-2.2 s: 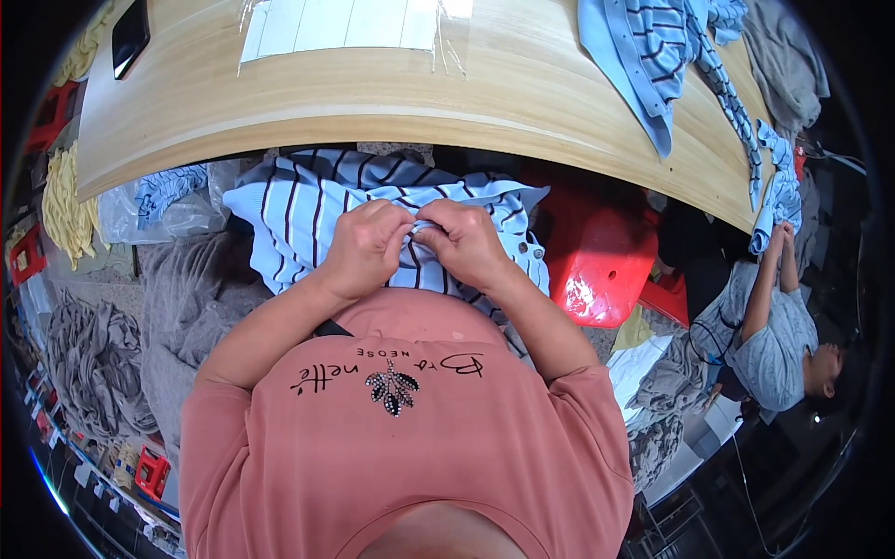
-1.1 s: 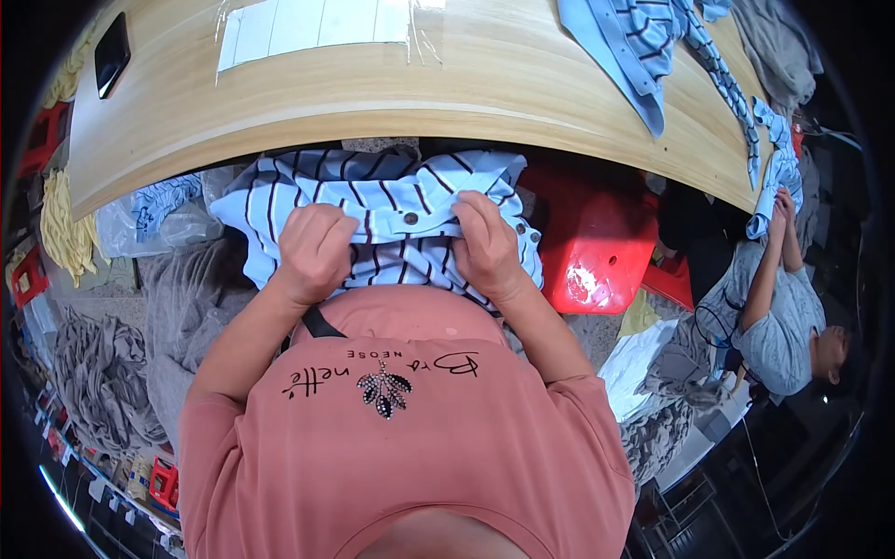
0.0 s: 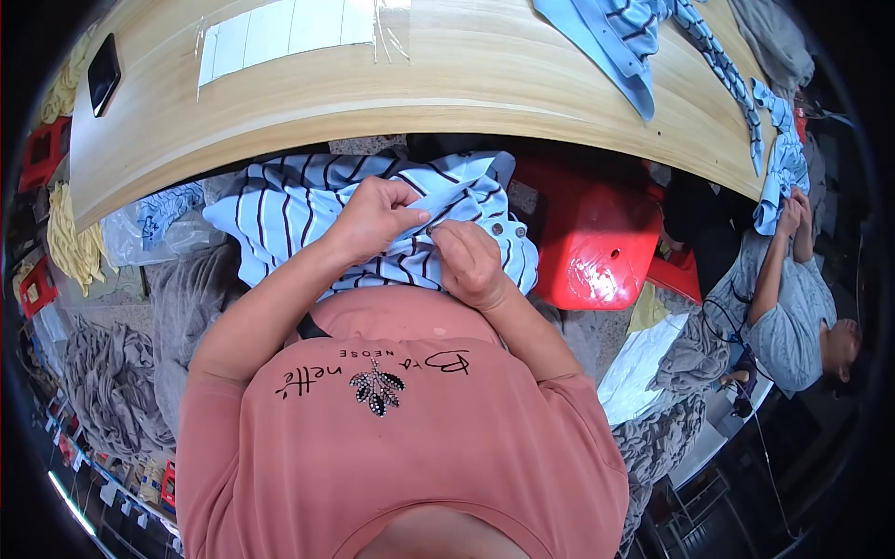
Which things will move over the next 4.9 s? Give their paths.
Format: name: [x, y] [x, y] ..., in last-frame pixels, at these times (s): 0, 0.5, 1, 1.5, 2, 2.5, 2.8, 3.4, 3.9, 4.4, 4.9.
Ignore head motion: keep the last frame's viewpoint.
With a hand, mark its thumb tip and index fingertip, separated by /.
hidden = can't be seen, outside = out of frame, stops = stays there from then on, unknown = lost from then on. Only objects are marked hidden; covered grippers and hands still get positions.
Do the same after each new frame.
light blue striped shirt: [375, 221] [371, 223] [371, 225] [372, 225] [372, 224] [370, 222] [375, 224] [389, 222] [404, 225] [407, 223] [396, 221]
left hand: [421, 213]/[417, 220] [430, 220]/[429, 219] [422, 227]/[424, 225] [414, 228]/[417, 225] [406, 224]/[409, 221] [398, 233]/[401, 232] [439, 221]/[433, 210] [446, 222]/[447, 213] [470, 210]/[468, 203] [480, 230]/[477, 230] [461, 228]/[466, 227]
right hand: [442, 249]/[436, 233] [445, 249]/[439, 233] [437, 231]/[428, 223] [428, 239]/[429, 230] [421, 230]/[425, 219] [445, 225]/[441, 209] [467, 227]/[473, 212] [477, 235]/[476, 227] [482, 246]/[484, 233] [487, 261]/[490, 245] [477, 237]/[471, 228]

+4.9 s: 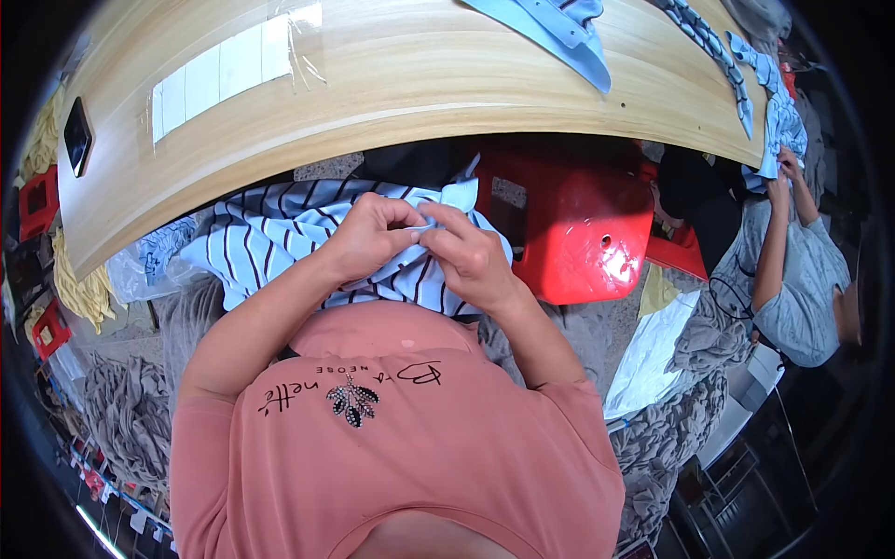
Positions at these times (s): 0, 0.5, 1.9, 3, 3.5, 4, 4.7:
left hand: [420, 238]/[426, 236] [406, 231]/[413, 226] [442, 205]/[435, 205] [461, 227]/[462, 227] [453, 231]/[452, 227] [438, 225]/[441, 223] [464, 222]/[463, 212]
right hand: [437, 245]/[427, 237] [421, 239]/[426, 229] [441, 244]/[451, 225] [478, 243]/[472, 232] [459, 243]/[466, 235] [460, 221]/[462, 209] [469, 256]/[471, 242]

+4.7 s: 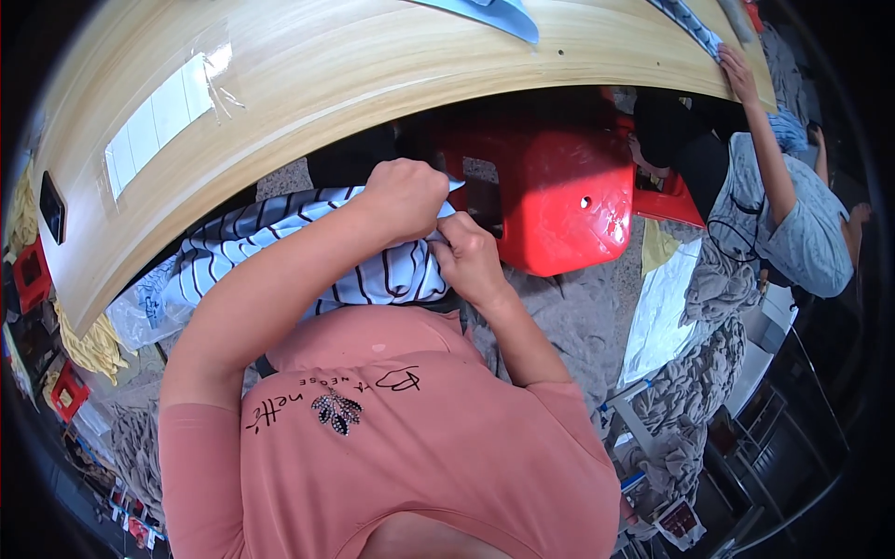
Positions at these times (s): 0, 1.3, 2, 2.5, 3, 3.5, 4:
light blue striped shirt: [319, 249] [310, 263] [291, 268] [292, 250] [274, 252] [280, 255] [269, 257]
left hand: [423, 208]/[421, 199] [447, 256]/[440, 263] [422, 257]/[410, 256] [391, 243]/[386, 240] [376, 244]/[373, 240] [368, 257]/[370, 254] [358, 232]/[356, 232]
right hand: [436, 242]/[435, 228] [451, 288]/[449, 280] [434, 283]/[425, 278] [402, 250]/[397, 241] [393, 244]/[389, 238] [393, 241]/[389, 234] [394, 224]/[384, 207]

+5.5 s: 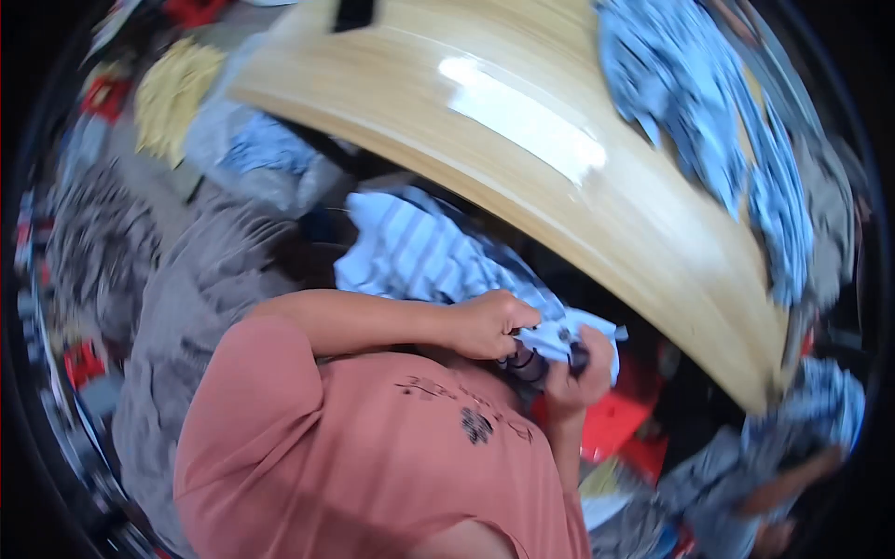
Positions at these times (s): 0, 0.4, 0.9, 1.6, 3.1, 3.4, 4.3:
light blue striped shirt: [447, 268] [177, 124] [253, 158] stops
right hand: [563, 338]/[579, 325] [538, 309]/[542, 304] [500, 311]/[508, 309] [498, 303]/[507, 308] [560, 235]/[565, 227] [561, 233]/[567, 226] [570, 270]/[578, 265]

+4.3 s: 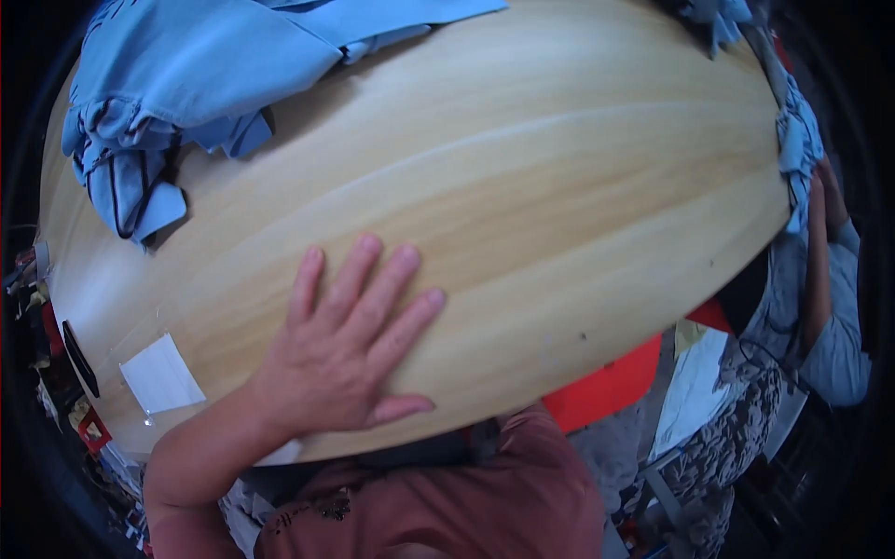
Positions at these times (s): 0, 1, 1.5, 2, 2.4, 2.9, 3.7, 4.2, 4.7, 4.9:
light blue striped shirt: [203, 63] [203, 63] [203, 63] [203, 63] [77, 164] [208, 427] [240, 347] [294, 415] [217, 515] [234, 439]
left hand: [434, 403]/[435, 295] outside unknown
right hand: [450, 263]/[453, 247] outside [488, 485]/[489, 483] [333, 262]/[313, 198] [197, 374]/[164, 385] outside [375, 485]/[364, 469] [494, 465]/[452, 428] outside [316, 513]/[314, 444]

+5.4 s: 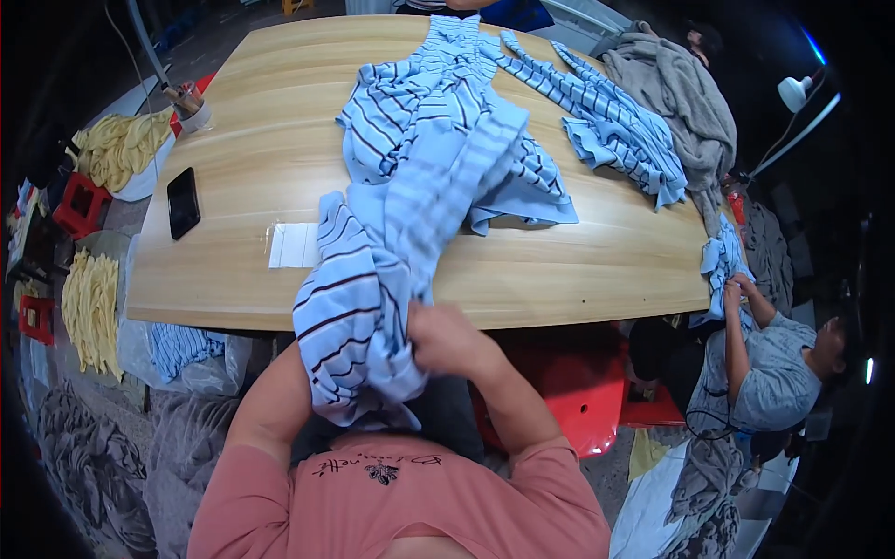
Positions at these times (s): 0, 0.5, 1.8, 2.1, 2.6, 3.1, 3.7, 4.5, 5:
light blue striped shirt: [380, 286] [420, 307] [367, 420] [409, 460] [358, 404] [360, 410] [369, 403] [371, 404] [331, 437]
left hand: [390, 281]/[396, 261] [458, 336]/[470, 322] [118, 338]/[136, 330] [271, 391]/[257, 368] [287, 379]/[273, 364] [258, 432]/[255, 424] [338, 390]/[326, 369] [357, 437]/[363, 400] [272, 469]/[265, 434]
right hand: [409, 337]/[399, 320] [349, 414]/[346, 387] [619, 382]/[601, 347] [593, 392]/[574, 350] [419, 417]/[416, 382] [471, 411]/[467, 390] [411, 411]/[413, 399] [342, 471]/[339, 446] [376, 397]/[351, 401]

